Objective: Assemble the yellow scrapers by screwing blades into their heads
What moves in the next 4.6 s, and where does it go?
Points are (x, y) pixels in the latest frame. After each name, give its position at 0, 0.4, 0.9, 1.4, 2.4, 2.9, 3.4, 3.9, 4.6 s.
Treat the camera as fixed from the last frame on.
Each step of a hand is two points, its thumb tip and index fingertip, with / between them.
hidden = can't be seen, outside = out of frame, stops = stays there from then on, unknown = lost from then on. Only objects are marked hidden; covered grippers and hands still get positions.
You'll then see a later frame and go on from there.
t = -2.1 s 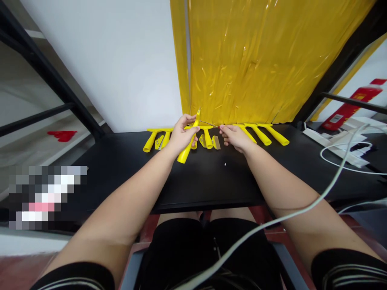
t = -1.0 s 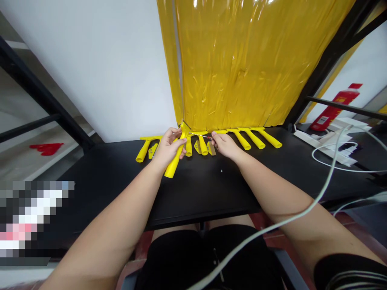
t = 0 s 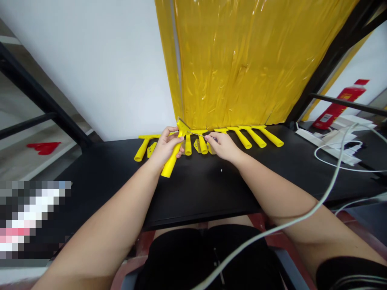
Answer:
yellow scraper with fitted blade: (175, 151) (178, 155) (176, 152) (184, 161) (180, 157) stops
small screwdriver: (205, 137) (206, 143) (213, 162) (210, 135) (208, 137) (206, 142) (208, 140) (207, 137) (207, 137)
tiny silver screw: (221, 170) (221, 170) (220, 169) (205, 145) hidden hidden hidden hidden hidden
left hand: (185, 139)/(178, 132) (188, 142)/(183, 134) (186, 141)/(182, 136) (198, 152)/(196, 147) (191, 144)/(185, 138) (190, 145)/(185, 138) (190, 147)/(189, 139) (188, 145)/(186, 138) (189, 144)/(186, 137)
right hand: (204, 137)/(210, 146) (210, 147)/(210, 149) (222, 175)/(221, 173) (204, 145)/(206, 145) (212, 145)/(212, 142) (209, 148)/(208, 142) (208, 138)/(210, 137) (207, 134)/(209, 140) (208, 135)/(212, 141)

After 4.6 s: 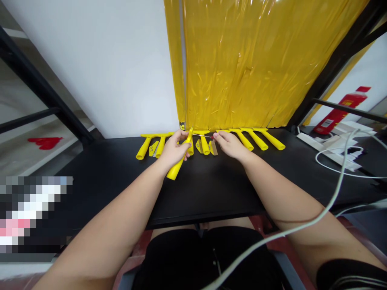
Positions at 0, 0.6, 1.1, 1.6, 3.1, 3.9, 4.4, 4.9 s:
yellow scraper with fitted blade: (183, 155) (181, 155) (180, 145) (161, 138) (218, 133) (216, 137) stops
small screwdriver: (210, 137) (207, 138) (207, 138) (195, 167) (200, 170) stops
left hand: (192, 144)/(188, 137) (191, 143)/(186, 135) (187, 143)/(185, 128) (158, 129)/(160, 129) (194, 146)/(191, 137) (198, 152)/(200, 151) (199, 155)/(201, 154) (199, 157)/(202, 156)
right hand: (211, 136)/(214, 142) (207, 140)/(211, 143) (208, 136)/(213, 145) (199, 170)/(202, 170) (219, 143)/(220, 136) (218, 145)/(216, 139) (216, 152)/(214, 144) (217, 152)/(217, 145)

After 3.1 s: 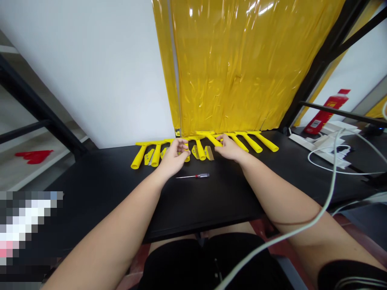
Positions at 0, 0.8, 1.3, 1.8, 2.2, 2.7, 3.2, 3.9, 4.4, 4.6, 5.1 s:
yellow clamp plate: (207, 153) (207, 153) (207, 153) (207, 153) (207, 153) (207, 154) (207, 168) (202, 172) stops
metal scraper blade: (210, 152) (210, 152) (210, 152) (210, 152) (210, 152) (211, 153) (210, 165) (201, 169) (198, 162) (199, 164) (190, 164)
left hand: (190, 153)/(187, 144) (194, 159)/(196, 157) (195, 162)/(197, 161) (196, 163)/(198, 162) (196, 163)/(198, 163) (195, 164)/(197, 164) (193, 166)/(197, 165) (195, 171)/(200, 168) (193, 161)/(195, 160) (191, 161)/(193, 160) (180, 161)/(183, 160)
right hand: (215, 148)/(215, 141) (214, 150)/(212, 144) (213, 157)/(210, 150) (214, 157)/(213, 150) (214, 155)/(213, 147) (209, 164)/(211, 162) (216, 179)/(214, 176) (213, 173)/(206, 172) (208, 163)/(203, 161) (208, 165)/(204, 162) (209, 177)/(205, 171)

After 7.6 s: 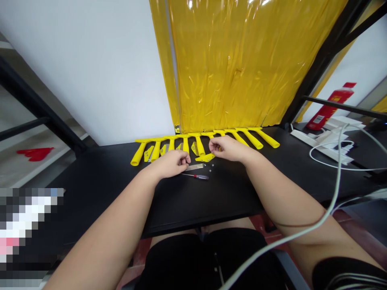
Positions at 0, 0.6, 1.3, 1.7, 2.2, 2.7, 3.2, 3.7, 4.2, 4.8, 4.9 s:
yellow scraper handle: (200, 145) (200, 145) (200, 145) (200, 145) (199, 142) (199, 138) (188, 126) (166, 146) (171, 154) (172, 145) (174, 147)
yellow clamp plate: (205, 158) (206, 157) (221, 147) (231, 173) stops
metal scraper blade: (194, 167) (194, 166) (195, 167) (194, 168) (195, 168) (194, 168) (191, 169) (191, 169) (189, 169) (199, 149) (201, 147)
left hand: (186, 166)/(189, 165) (186, 167)/(189, 166) (186, 166)/(189, 165) (189, 167)/(192, 169) (188, 167)/(192, 167) (188, 166)/(192, 165) (192, 147)/(191, 145) (174, 142)/(168, 134) (182, 140)/(178, 139) (179, 142)/(176, 147) (182, 146)/(178, 150)
right hand: (215, 153)/(213, 152) (214, 151)/(213, 150) (221, 137)/(224, 132) (221, 157)/(219, 154) (195, 155)/(197, 147) (201, 144)/(199, 140) (203, 139)/(200, 133) (198, 160)/(193, 154) (201, 170)/(194, 169) (203, 159)/(203, 152) (203, 157)/(204, 150)

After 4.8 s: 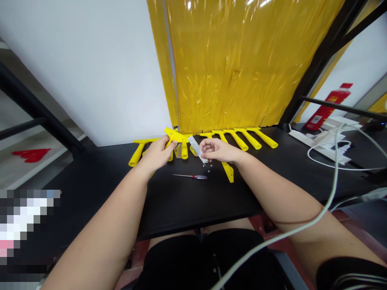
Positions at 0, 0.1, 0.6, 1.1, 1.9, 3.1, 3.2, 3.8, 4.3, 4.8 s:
yellow scraper handle: (170, 146) (172, 148) (176, 153) (177, 158) (184, 159) stops
yellow clamp plate: (228, 172) (228, 172) (228, 172) (228, 172) (228, 172) (228, 172) (228, 172) (226, 171) (220, 157) (202, 155)
metal scraper blade: (198, 149) (200, 148) (200, 143) (207, 148) (205, 152) (203, 153) (202, 154) (201, 155) (200, 156) (203, 164)
left hand: (177, 143)/(174, 148) (181, 146)/(177, 151) (188, 156)/(183, 157) (189, 156)/(187, 159) (191, 162)/(198, 158) (192, 162)/(202, 157) (192, 162)/(202, 157) (191, 163)/(198, 151) (190, 163)/(195, 148) (192, 165)/(196, 154)
right hand: (201, 159)/(202, 152) (202, 157)/(202, 150) (206, 143)/(205, 137) (205, 138)/(206, 136) (199, 147)/(204, 144) (200, 151)/(205, 155) (206, 152)/(214, 156) (227, 175)/(222, 166) (215, 154)/(216, 149) (200, 150)/(202, 146)

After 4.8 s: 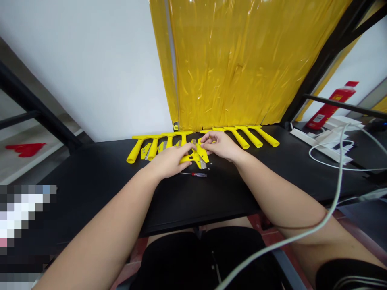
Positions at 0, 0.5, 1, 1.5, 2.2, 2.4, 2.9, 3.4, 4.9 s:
yellow clamp plate: (203, 152) (200, 158) (200, 158) (199, 154) (197, 151) (196, 151) (196, 152) (201, 153) (196, 147)
metal scraper blade: (203, 162) (205, 163) (206, 163) (204, 155) (202, 151) (200, 151) (201, 152) (206, 154) (201, 147)
left hand: (191, 163)/(196, 151) (192, 163)/(197, 155) (191, 163)/(196, 157) (190, 160)/(195, 154) (190, 157)/(196, 154) (188, 157)/(194, 153) (189, 159)/(195, 155) (192, 159)/(199, 156) (190, 155)/(195, 150)
right hand: (200, 147)/(202, 143) (195, 152)/(198, 148) (198, 151)/(201, 149) (198, 155)/(202, 147) (204, 151)/(207, 152) (214, 165)/(211, 163) (204, 151)/(205, 152) (197, 145)/(206, 140) (195, 156)/(204, 145)

